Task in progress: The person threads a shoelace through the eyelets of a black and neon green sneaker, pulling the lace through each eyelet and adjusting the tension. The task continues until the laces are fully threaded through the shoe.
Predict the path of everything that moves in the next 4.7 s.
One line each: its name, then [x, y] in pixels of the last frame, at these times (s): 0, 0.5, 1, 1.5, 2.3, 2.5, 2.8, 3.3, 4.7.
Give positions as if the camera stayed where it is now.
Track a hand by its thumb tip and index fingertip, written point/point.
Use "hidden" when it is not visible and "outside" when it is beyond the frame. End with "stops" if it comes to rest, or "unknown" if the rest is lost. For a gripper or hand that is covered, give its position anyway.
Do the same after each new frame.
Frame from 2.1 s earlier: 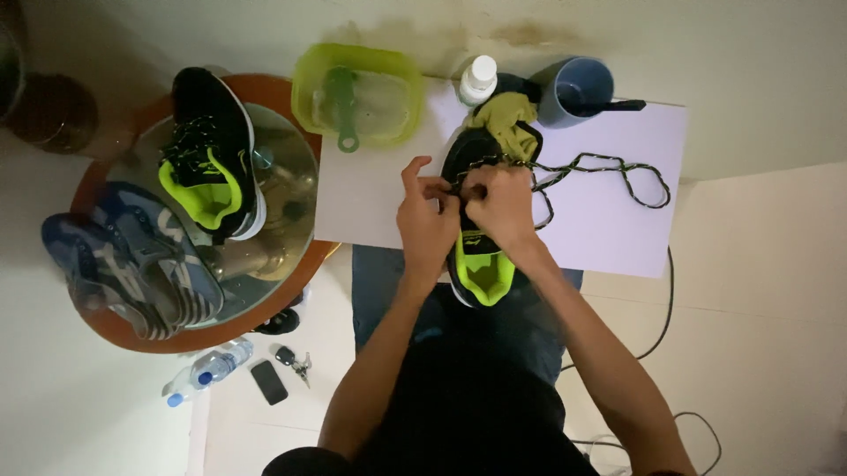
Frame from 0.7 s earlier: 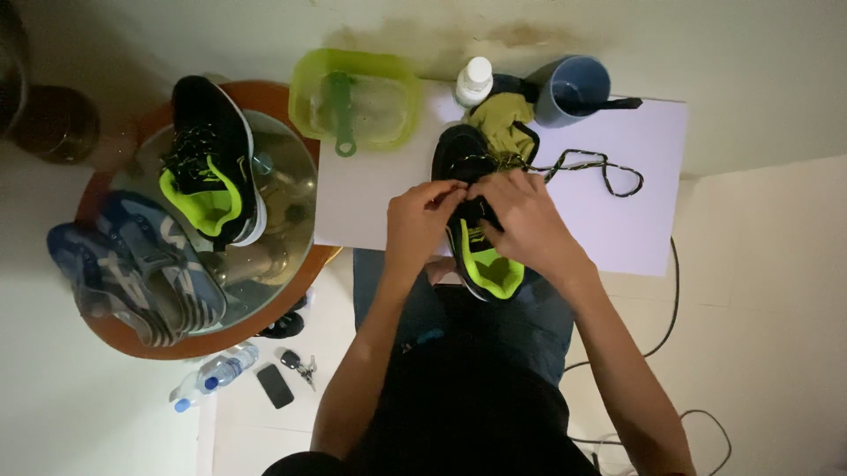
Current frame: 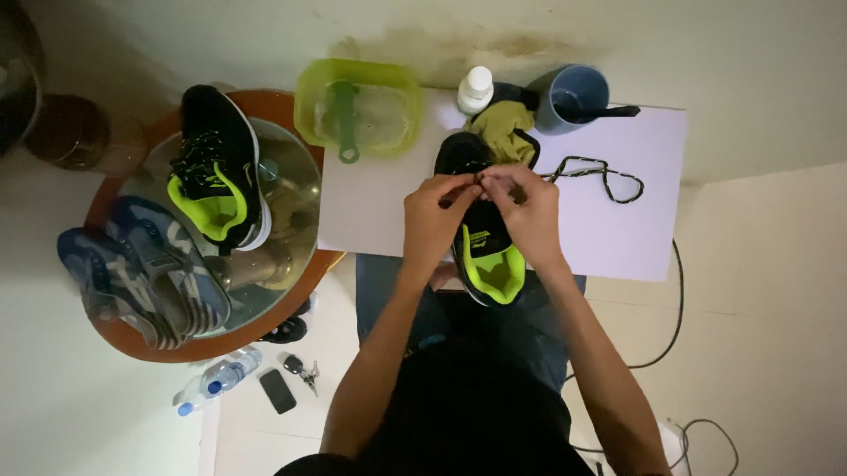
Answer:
black and green speckled shoelace: [572, 169] [572, 168] [571, 166] [571, 167] [569, 168] [570, 167] [569, 168] [567, 164] [522, 183]
left hand: [478, 181]/[473, 174] [477, 180]/[480, 175] [487, 189]/[483, 189] [474, 182]/[473, 162] [430, 176]/[434, 191] [452, 183]/[443, 162] [482, 203]/[473, 199] [479, 189]/[472, 189] [493, 196]/[492, 191]
right hand: [486, 180]/[482, 173] [482, 177]/[479, 168] [476, 168]/[468, 164] [478, 174]/[473, 177] [476, 170]/[465, 174] [474, 172]/[468, 174] [465, 186]/[459, 187] [470, 191]/[460, 188] [505, 206]/[516, 202]

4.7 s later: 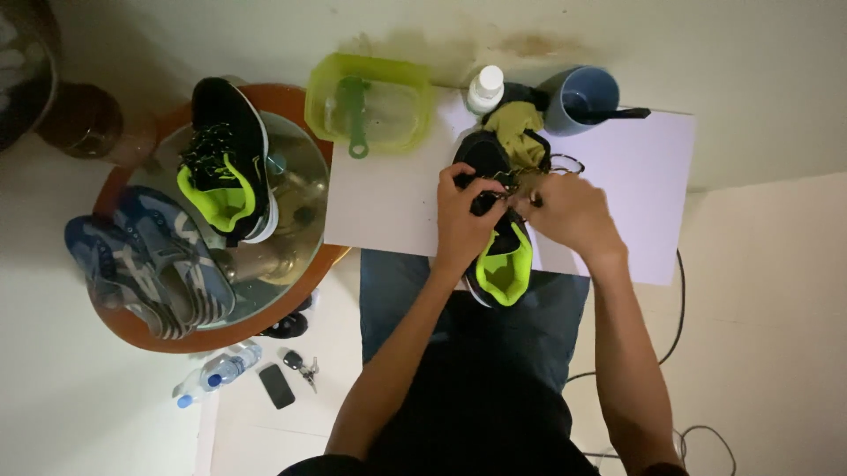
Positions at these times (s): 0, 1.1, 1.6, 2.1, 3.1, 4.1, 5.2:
black and green speckled shoelace: [529, 182] [524, 177] [513, 191] [512, 184] [513, 186] [517, 180] [538, 174]
left hand: [500, 195]/[499, 190] [508, 193]/[491, 185] [502, 195]/[498, 187] [499, 197]/[497, 186] [499, 192]/[498, 181] [519, 196]/[488, 174] [494, 181]/[499, 180]
right hand: [512, 206]/[523, 201] [554, 122]/[519, 157] [530, 214]/[539, 232] [490, 189]/[505, 224] [485, 181]/[519, 220] [516, 184]/[511, 208] [572, 139]/[556, 154]

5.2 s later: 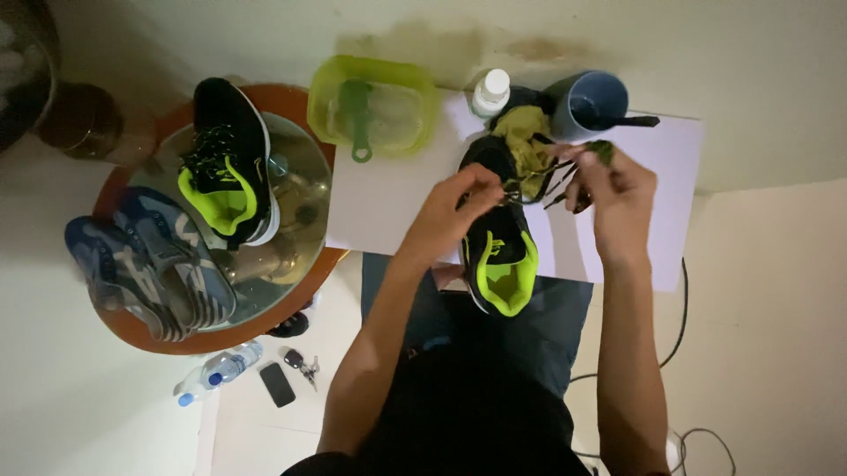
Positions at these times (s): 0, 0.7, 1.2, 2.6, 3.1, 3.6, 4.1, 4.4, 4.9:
black and green speckled shoelace: [545, 182] [543, 179] [538, 190] [529, 193] [535, 198] [547, 200] [527, 192] [520, 190] [519, 195]
left hand: [501, 189]/[506, 188] [445, 164]/[442, 183] [460, 175]/[454, 203] [363, 188]/[372, 207] [391, 201]/[392, 192] [536, 217]/[527, 204] [457, 173]/[462, 170] [431, 170]/[436, 164] [521, 206]/[506, 210]
right hand: [581, 148]/[565, 162] [646, 159]/[613, 176] [604, 170]/[599, 182] [616, 182]/[607, 151] [622, 169]/[589, 150] [574, 169]/[545, 154] [558, 208]/[550, 196] [543, 201]/[538, 190] [535, 205]/[526, 179]

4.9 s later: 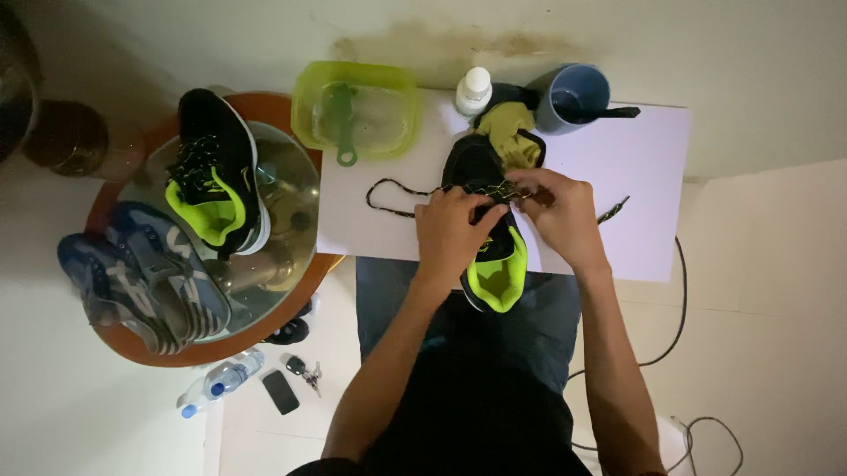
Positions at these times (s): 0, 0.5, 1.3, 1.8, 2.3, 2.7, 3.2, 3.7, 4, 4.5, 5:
black and neon green sneaker: [488, 229] [489, 229] [489, 227] [496, 231] [506, 231] [503, 231] [497, 224] [492, 234] [484, 227] stops
left hand: [504, 203]/[490, 208] [496, 213]/[495, 204] [495, 216]/[498, 202] [498, 212]/[503, 200] [515, 204]/[508, 204] [507, 198]/[493, 216] [488, 240]/[492, 242] [503, 208]/[493, 208] [424, 190]/[437, 198] [500, 210]/[487, 210] [456, 168]/[469, 184]
right hand: [520, 202]/[509, 176] [522, 202]/[507, 181] [512, 209]/[512, 187] [528, 208]/[521, 179] [532, 208]/[528, 178] [524, 205]/[527, 182] [528, 205]/[524, 193] [521, 202]/[516, 192] [523, 201]/[515, 189] [519, 203]/[513, 190] [521, 203]/[508, 186]

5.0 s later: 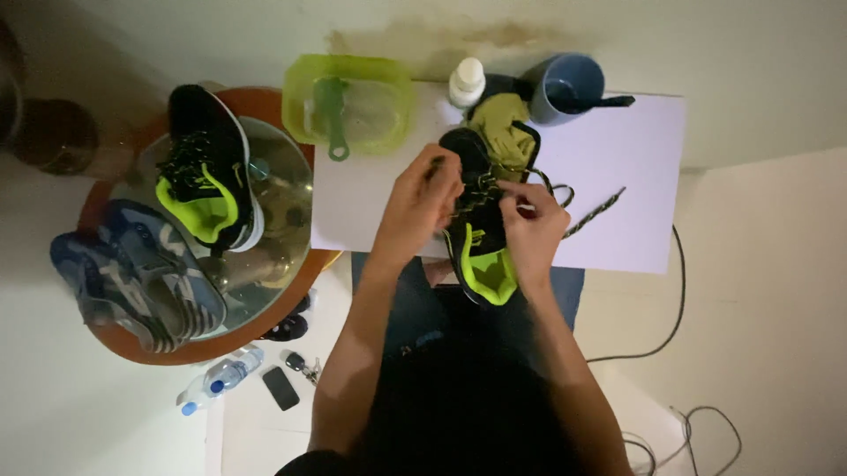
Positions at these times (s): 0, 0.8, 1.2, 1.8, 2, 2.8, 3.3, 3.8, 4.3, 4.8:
black and green speckled shoelace: [484, 189] [497, 181] [538, 184] [544, 194] [565, 185] [514, 198] [510, 194] [483, 185] [461, 206] [444, 205]
left hand: [446, 161]/[460, 177] [507, 185]/[502, 171] [533, 193]/[552, 169] [555, 234]/[564, 218] [542, 221]/[558, 207] [456, 130]/[468, 119] [491, 197]/[506, 197] [357, 182]/[369, 191] [467, 222]/[475, 185] [444, 211]/[445, 198]
right hand: [515, 196]/[501, 180] [508, 188]/[497, 177] [550, 196]/[549, 144] [597, 197]/[599, 185] [636, 179]/[639, 163] [621, 210]/[604, 186] [505, 175]/[493, 173] [592, 160]/[582, 195] [466, 215]/[456, 226] [448, 208]/[445, 210]

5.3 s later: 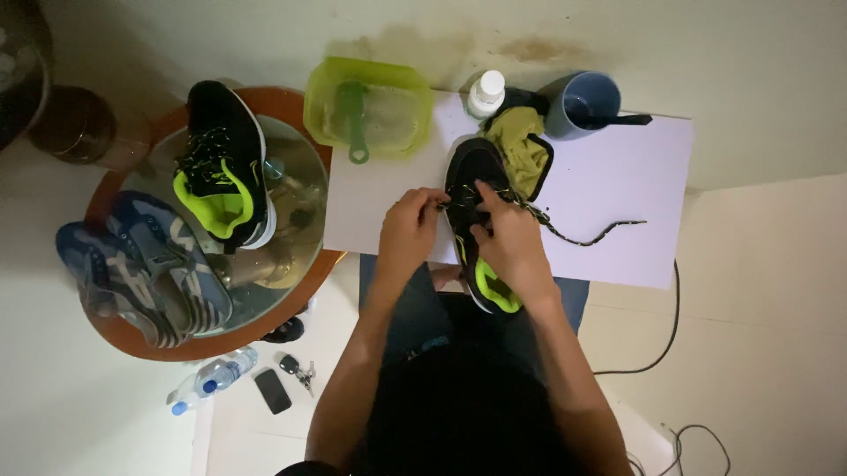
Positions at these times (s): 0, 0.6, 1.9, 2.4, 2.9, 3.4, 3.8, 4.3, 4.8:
black and neon green sneaker: [476, 225] [485, 224] [485, 230] [486, 229] [484, 227] [487, 223] [499, 222] stops
black and green speckled shoelace: [466, 201] [473, 200] [481, 202] [473, 202] [464, 197] [483, 201] [510, 204] [485, 199] [526, 211]
left hand: [432, 199]/[447, 194] [460, 202]/[458, 204] [474, 204]/[462, 203] [465, 207]/[464, 201] [478, 252]/[461, 199] [460, 241]/[453, 206] [478, 238]/[469, 195] [477, 217]/[468, 183] [475, 214]/[462, 190]
right hand: [478, 226]/[480, 181] [490, 226]/[486, 185] [474, 222]/[472, 176] [484, 215]/[472, 184] [483, 209]/[465, 174] [511, 231]/[502, 204] [566, 233]/[570, 199] [495, 210]/[496, 203] [645, 199]/[634, 201]

